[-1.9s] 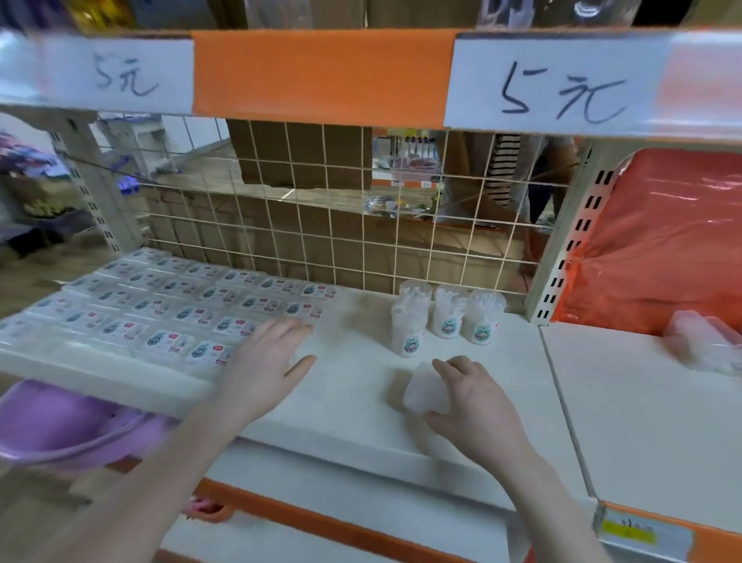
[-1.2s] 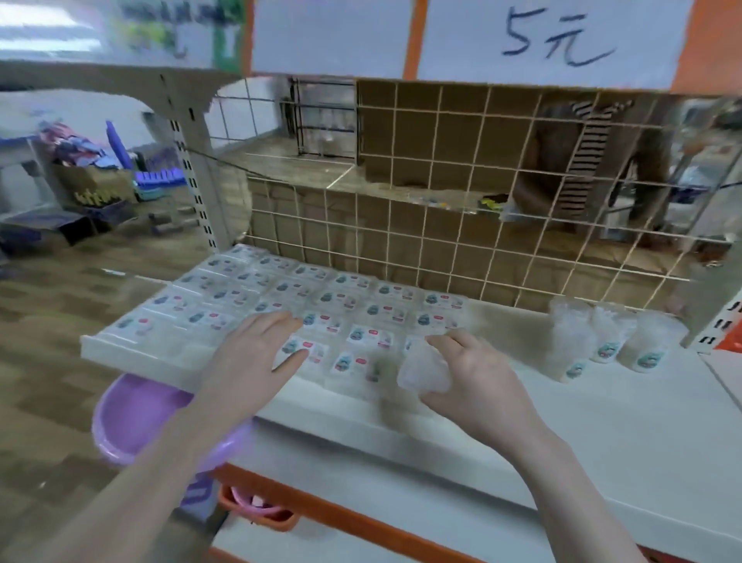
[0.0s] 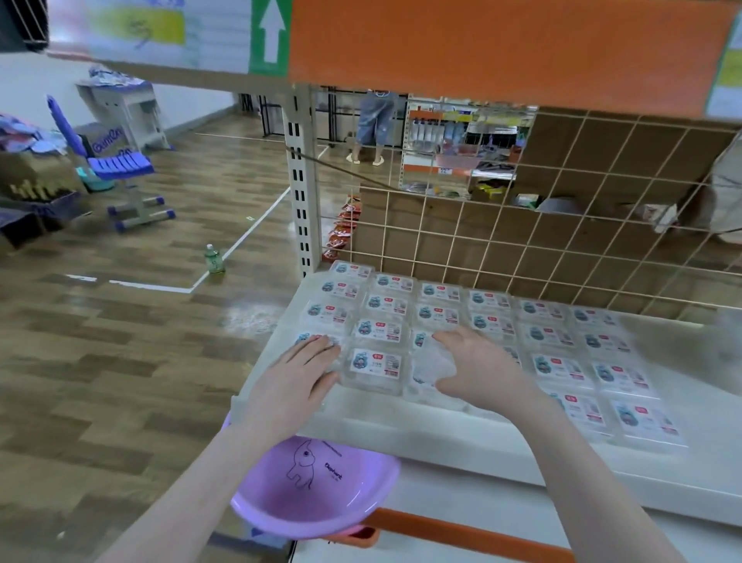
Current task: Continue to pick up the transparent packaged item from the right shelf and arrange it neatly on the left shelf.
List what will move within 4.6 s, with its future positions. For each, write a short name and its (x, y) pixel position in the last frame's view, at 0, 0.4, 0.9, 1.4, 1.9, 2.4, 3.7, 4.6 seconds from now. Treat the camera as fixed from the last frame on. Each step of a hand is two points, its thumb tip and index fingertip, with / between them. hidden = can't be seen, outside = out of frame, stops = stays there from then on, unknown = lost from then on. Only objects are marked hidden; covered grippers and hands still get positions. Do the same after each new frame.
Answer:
clear flat labeled plastic box: (432, 360) (427, 341) (450, 346) (450, 368) (441, 368) (424, 371) (362, 393) (369, 395)
left hand: (342, 368)/(339, 343) (332, 370)/(332, 363) (331, 369)/(331, 361) (330, 369)/(331, 361) (336, 371)/(331, 365) (331, 361)/(334, 340) (300, 359)/(310, 332) (318, 365)/(325, 338)
right hand: (438, 376)/(432, 333) (419, 357)/(413, 307) (453, 369)/(465, 317) (449, 390)/(464, 331) (464, 389)/(417, 327) (421, 390)/(409, 339) (359, 415)/(354, 367) (435, 413)/(437, 382)

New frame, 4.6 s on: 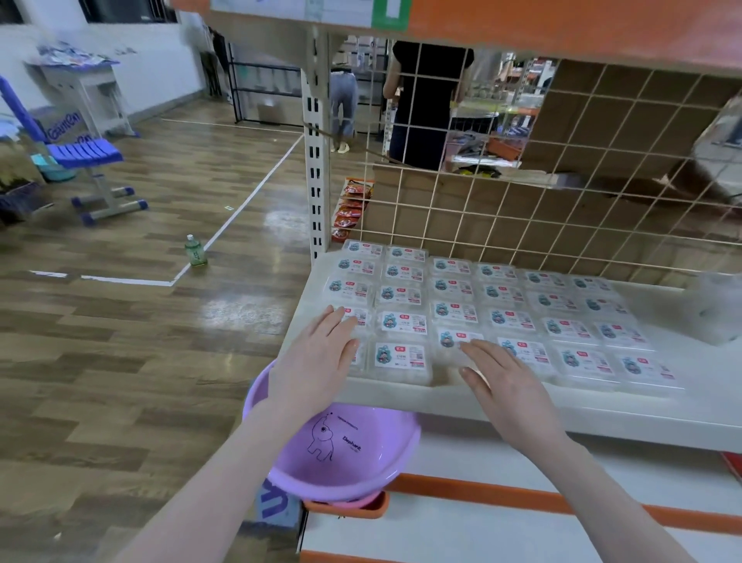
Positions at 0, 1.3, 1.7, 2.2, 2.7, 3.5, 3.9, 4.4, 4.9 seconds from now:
left hand: (351, 334)/(354, 309) outside outside outside outside outside outside outside outside
right hand: (464, 372)/(463, 346) outside outside outside outside outside outside outside outside

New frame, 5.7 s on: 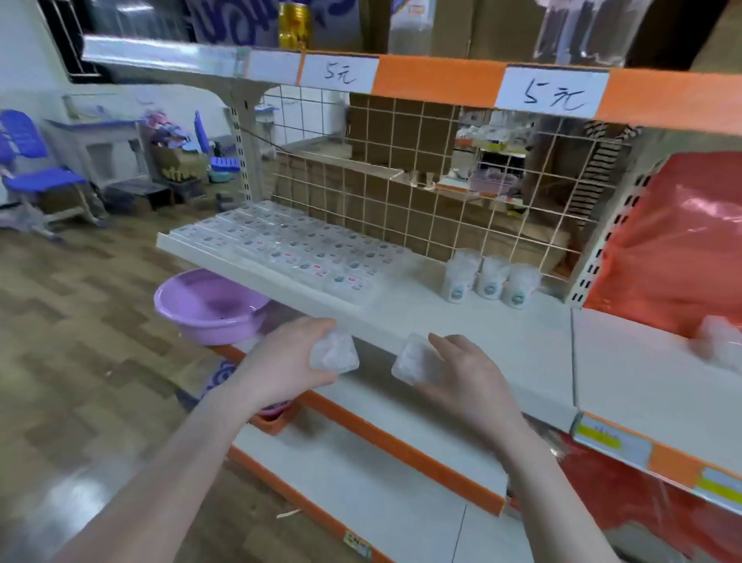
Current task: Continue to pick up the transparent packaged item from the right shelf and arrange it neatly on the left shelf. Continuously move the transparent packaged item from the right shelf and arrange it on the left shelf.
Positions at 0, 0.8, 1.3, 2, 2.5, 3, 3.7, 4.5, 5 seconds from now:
clear flat labeled plastic box: (416, 362) (292, 245) (276, 239) (264, 228) (268, 228) (279, 243) (243, 246) (242, 252) (241, 252)
clear flat labeled plastic box: (334, 353) (234, 247) (239, 235) (230, 231) (236, 234) stops
left hand: (340, 370)/(340, 311) (226, 251)/(231, 217) (224, 233)/(241, 208) (212, 227)/(232, 204) (217, 229)/(236, 207) (223, 236)/(241, 213) (221, 233)/(241, 211) stops
right hand: (415, 377)/(425, 333) (285, 252)/(298, 233) (270, 245)/(285, 228) (258, 236)/(274, 213) (265, 233)/(288, 214) (273, 252)/(298, 231) (234, 251)/(258, 234) (234, 259)/(256, 239) (237, 258)/(257, 244)

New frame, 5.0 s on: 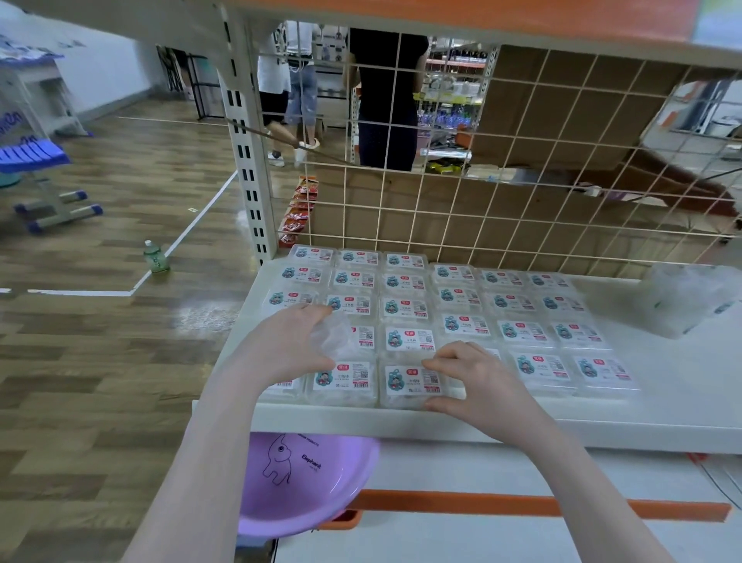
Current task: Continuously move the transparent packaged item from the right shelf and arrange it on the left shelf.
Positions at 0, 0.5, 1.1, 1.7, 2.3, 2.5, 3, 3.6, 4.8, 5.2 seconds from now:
clear flat labeled plastic box: (335, 337) (347, 345) (480, 359) (509, 361) (511, 348) (497, 344) (493, 343) (510, 401) (507, 389) (510, 390)
left hand: (331, 357)/(333, 299) (341, 365)/(349, 307) (466, 380)/(459, 316) (494, 386)/(484, 321) (494, 339)/(493, 318) (482, 321)/(479, 302) (484, 358)/(477, 311) (495, 421)/(493, 363) (498, 394)/(495, 354) (514, 390)/(511, 350)
right hand: (418, 400)/(417, 354) (456, 373)/(456, 348) (558, 368)/(557, 343) (561, 364)/(564, 350) (563, 364)/(564, 351) (564, 363)/(565, 352) (565, 363)/(564, 353) (566, 364)/(566, 351) (572, 363)/(571, 347) (645, 401)/(645, 384)

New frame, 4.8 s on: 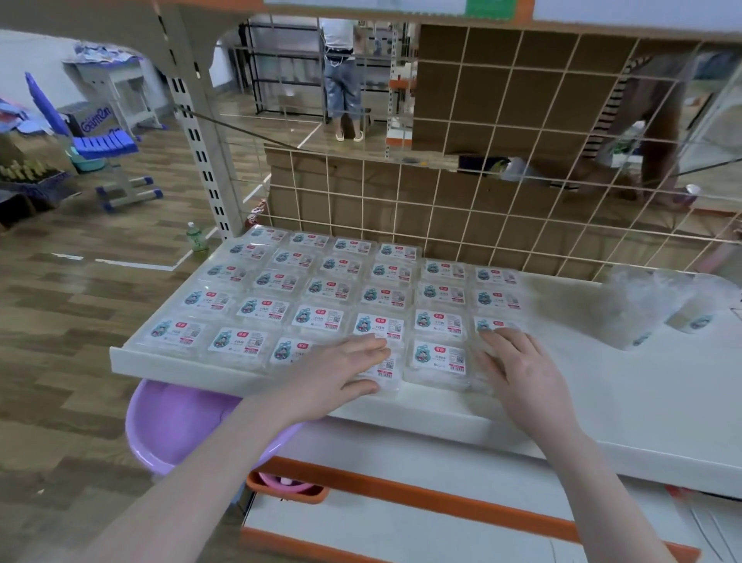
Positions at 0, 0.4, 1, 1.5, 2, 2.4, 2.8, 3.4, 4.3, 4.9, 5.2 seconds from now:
left hand: (381, 377)/(394, 339) (391, 373)/(405, 336) (572, 441)/(583, 390) outside outside outside outside outside outside outside outside
right hand: (481, 358)/(484, 342) (540, 405)/(550, 388) outside outside outside outside outside outside outside outside outside

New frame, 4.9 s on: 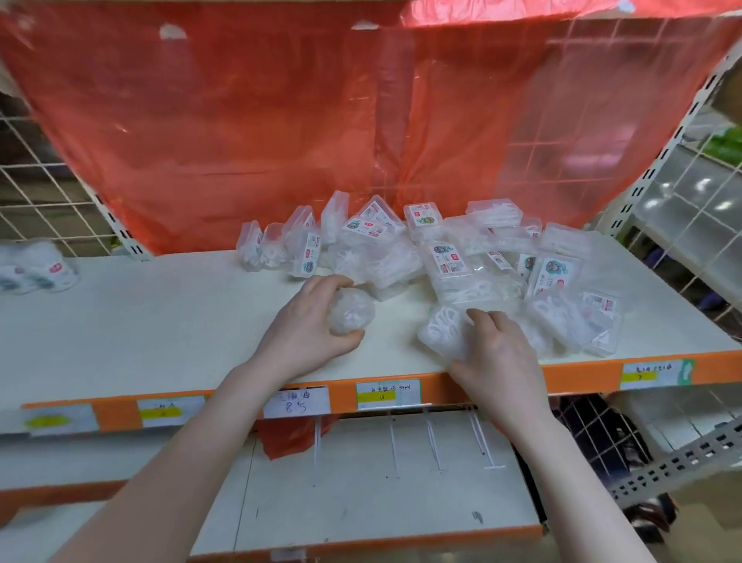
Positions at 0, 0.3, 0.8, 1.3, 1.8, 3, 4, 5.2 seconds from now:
clear round plastic container: (350, 311) (240, 324) outside outside outside outside outside outside
clear flat labeled plastic box: (448, 333) (347, 346) (60, 395) (25, 336) (30, 314) (26, 337) outside outside
left hand: (359, 331)/(353, 283) (248, 345)/(236, 297) outside outside outside outside outside outside
right hand: (464, 361)/(469, 312) (362, 372)/(368, 330) (78, 421)/(88, 384) (33, 357)/(46, 315) (37, 330)/(45, 292) (43, 350)/(46, 327) outside outside

